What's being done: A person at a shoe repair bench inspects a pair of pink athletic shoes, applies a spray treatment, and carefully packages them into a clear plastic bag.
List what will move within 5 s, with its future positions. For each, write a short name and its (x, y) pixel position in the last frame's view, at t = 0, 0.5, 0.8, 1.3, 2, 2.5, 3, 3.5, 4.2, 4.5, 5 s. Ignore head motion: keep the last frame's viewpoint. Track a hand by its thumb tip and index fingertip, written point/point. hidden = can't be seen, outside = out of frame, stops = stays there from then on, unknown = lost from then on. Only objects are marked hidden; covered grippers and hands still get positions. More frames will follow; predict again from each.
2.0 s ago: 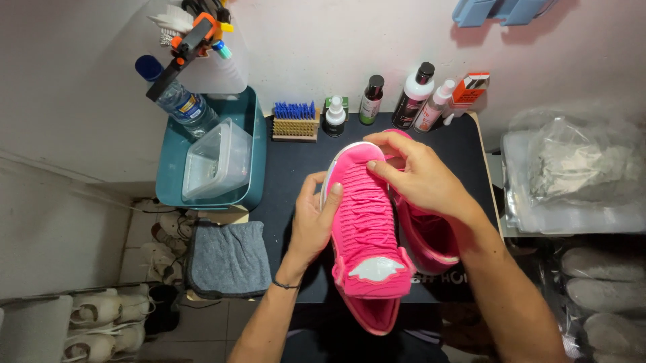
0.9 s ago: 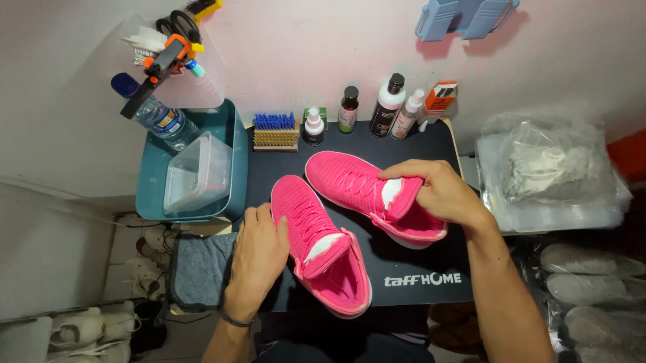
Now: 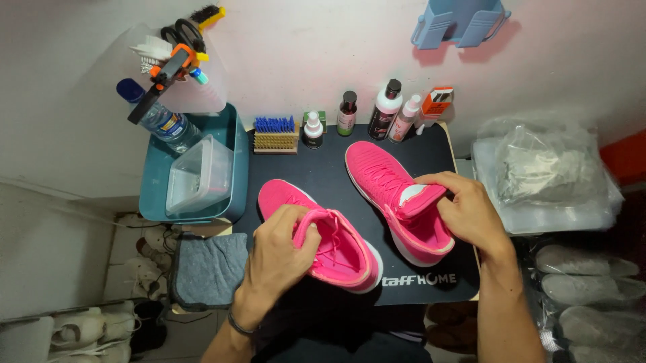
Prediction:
pink athletic shoe: (321, 237) (320, 233) (321, 244) (326, 250) stops
pink athletic shoe: (400, 202) (400, 199) (366, 193) (366, 186) (363, 166) (357, 168) (347, 161) (337, 161) (329, 163) stops
small clear spray bottle: (405, 120) (405, 120) (405, 120) (405, 120) (405, 120) (405, 120) (405, 120) (409, 111) (413, 180) (411, 197) (403, 204)
small clear bottle cap: hidden hidden hidden hidden hidden hidden hidden hidden (428, 152) (418, 158) (404, 166)
left hand: (308, 226)/(315, 218) (316, 228)/(317, 224) (331, 243)/(319, 245) (329, 176)/(313, 172) (297, 155)/(281, 162) (308, 135)/(341, 149) (294, 128)/(331, 145) (289, 128)/(315, 139) (285, 135)/(306, 142) stops
right hand: (441, 196)/(414, 184) (441, 197)/(424, 185) (401, 173)/(384, 172) (427, 166)/(417, 161) (437, 178)/(441, 164) (390, 194)/(399, 169) (367, 225)/(356, 202) (403, 119)/(424, 99) (428, 152)/(415, 146) (422, 159)/(409, 161) (405, 160)/(392, 182)

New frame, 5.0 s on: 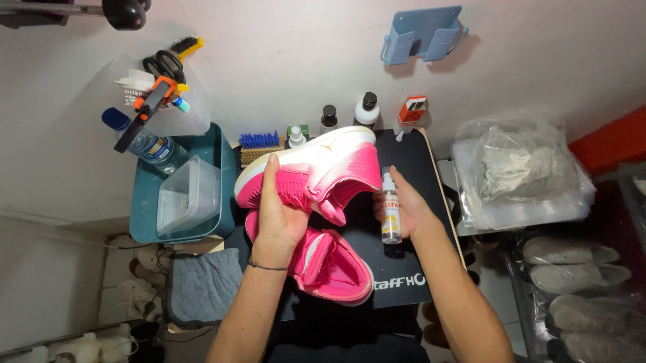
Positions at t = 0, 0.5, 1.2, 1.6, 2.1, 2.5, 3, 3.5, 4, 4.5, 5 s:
pink athletic shoe: (313, 174) (315, 173) (317, 157) (323, 154) (322, 154) (322, 154) (324, 157) (329, 158) (337, 160) (325, 172) (353, 189)
small clear spray bottle: (390, 210) (386, 217) (406, 213) (394, 198) (381, 194) (377, 192) (381, 190) (375, 213) (378, 215) (444, 212) (429, 206)
small clear bottle cap: (388, 174) (387, 180) (386, 190) stops
left hand: (269, 152)/(291, 155) (270, 150)/(292, 153) (265, 141)/(304, 150) (271, 139)/(312, 150) (267, 141)/(311, 153) (267, 138)/(311, 150) (268, 140)/(312, 151) (271, 135)/(311, 142) (280, 144)/(322, 151) (281, 137)/(310, 146) (368, 164)/(310, 171)
right hand: (388, 168)/(377, 190) (389, 169)/(371, 198) (414, 188)/(389, 177) (383, 191)/(375, 179) (369, 191)/(359, 181) (365, 190)/(358, 180) (375, 185)/(365, 176) (361, 219)/(370, 182) (367, 213)/(380, 183) (429, 196)/(451, 166) (402, 226)/(408, 188)

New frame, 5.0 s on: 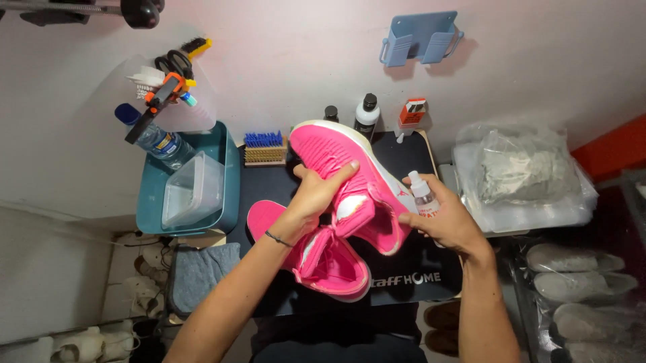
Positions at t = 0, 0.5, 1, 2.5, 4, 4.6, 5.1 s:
pink athletic shoe: (313, 254) (313, 254) (313, 254) (313, 254) (298, 265) (288, 255) (310, 201)
pink athletic shoe: (353, 186) (363, 208) (362, 211) (363, 268) stops
small clear spray bottle: (425, 199) (412, 212) (413, 217) (401, 168) (335, 228) (358, 231) (334, 216)
left hand: (366, 157)/(311, 165) (366, 185)/(320, 189) (353, 185)/(335, 203) (309, 231)/(313, 224) (290, 249)/(264, 222) (282, 240)/(241, 220) (285, 155)/(304, 161)
right hand: (400, 220)/(406, 183) (393, 227)/(388, 203) (395, 209)/(396, 218) (390, 175)/(399, 172) (333, 255)/(337, 226) (353, 239)/(345, 215) (339, 206)/(331, 194)

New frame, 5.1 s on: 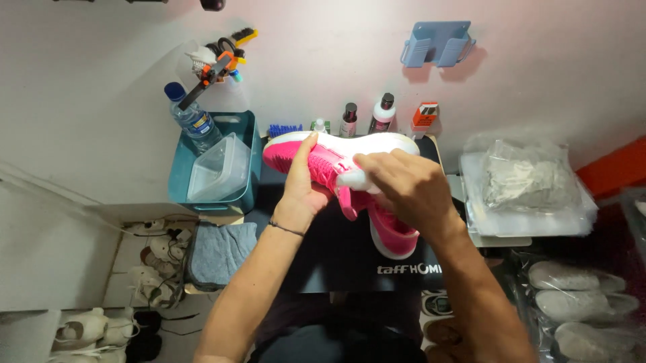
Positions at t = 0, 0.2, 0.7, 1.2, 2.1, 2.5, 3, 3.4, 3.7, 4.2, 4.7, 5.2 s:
pink athletic shoe: (338, 166) (336, 149) (337, 135) (335, 132) (333, 133) (329, 128) (331, 129) (333, 132) (320, 154) (325, 191) (327, 216) (331, 218)
small clear spray bottle: (358, 180) (421, 163) (394, 161) (392, 157) (390, 149) (368, 175) (366, 177) (368, 180) (401, 177) (415, 175) (438, 149) (417, 159)
left hand: (315, 132)/(328, 146) (298, 124)/(327, 144) (291, 121)/(326, 141) (289, 121)/(325, 140) (290, 120)/(326, 139) (279, 115)/(323, 120) (279, 117)/(322, 118) (280, 118)/(322, 121) (282, 126)/(314, 141) (341, 138)/(298, 158) (357, 185)/(310, 176) (353, 183)/(320, 185)
right hand: (363, 172)/(357, 160) (406, 162)/(429, 130) (381, 165)/(377, 139) (381, 158)/(374, 130) (384, 152)/(367, 134) (353, 192)/(360, 143) (350, 183)/(374, 153) (353, 188)/(375, 157) (385, 209)/(390, 144) (391, 175)/(404, 138) (433, 150)/(455, 117) (404, 166)/(418, 142)

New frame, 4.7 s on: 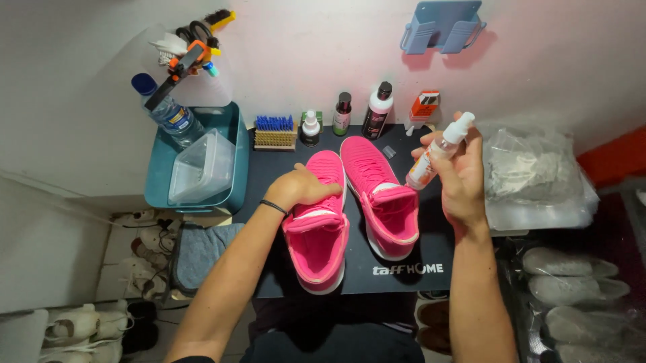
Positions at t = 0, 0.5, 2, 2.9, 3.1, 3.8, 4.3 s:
small clear spray bottle: (439, 152) (415, 157) (423, 157) (422, 160) (425, 160) (428, 148) (400, 120)
small clear bottle cap: (389, 152) (389, 152) (431, 123) (448, 123) (451, 125) (441, 132) (409, 105)
left hand: (351, 189)/(300, 176) (347, 182)/(312, 183) (428, 132)/(426, 117) (442, 149)/(445, 117) (443, 149)/(449, 120) (385, 136)/(389, 132) (329, 159)/(335, 150)
right hand: (434, 154)/(459, 116) (401, 164)/(417, 138) (412, 165)/(433, 156) (413, 165)/(432, 161) (414, 164)/(434, 159) (417, 156)/(434, 150) (390, 133)/(404, 122)

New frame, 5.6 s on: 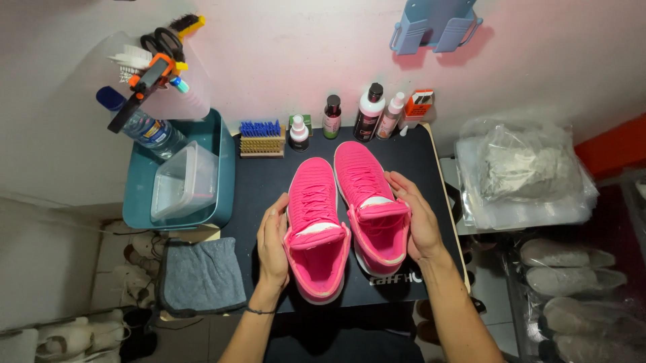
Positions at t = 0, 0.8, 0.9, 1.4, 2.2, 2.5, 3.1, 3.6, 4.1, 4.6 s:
clear plastic bag of white packets: (526, 166) (526, 166) (526, 166) (526, 166) (533, 159) (533, 159) (539, 158) (536, 161) (541, 168) (540, 179)
left hand: (273, 211)/(287, 196) (270, 205)/(281, 194) (291, 208)/(292, 196) (498, 235)/(489, 193) (528, 185)/(503, 168) (524, 186)/(494, 168) (532, 191)/(507, 171) (534, 201)/(518, 174) (509, 187)/(498, 174) (504, 173)/(499, 181)
right hand: (400, 193)/(392, 173) (403, 207)/(390, 198) (405, 209)/(392, 203) (481, 194)/(471, 193) (554, 172)/(545, 193) (555, 167)/(542, 189) (560, 148)/(548, 172) (541, 182)/(536, 174) (546, 205)/(546, 192) (546, 234)/(554, 222)

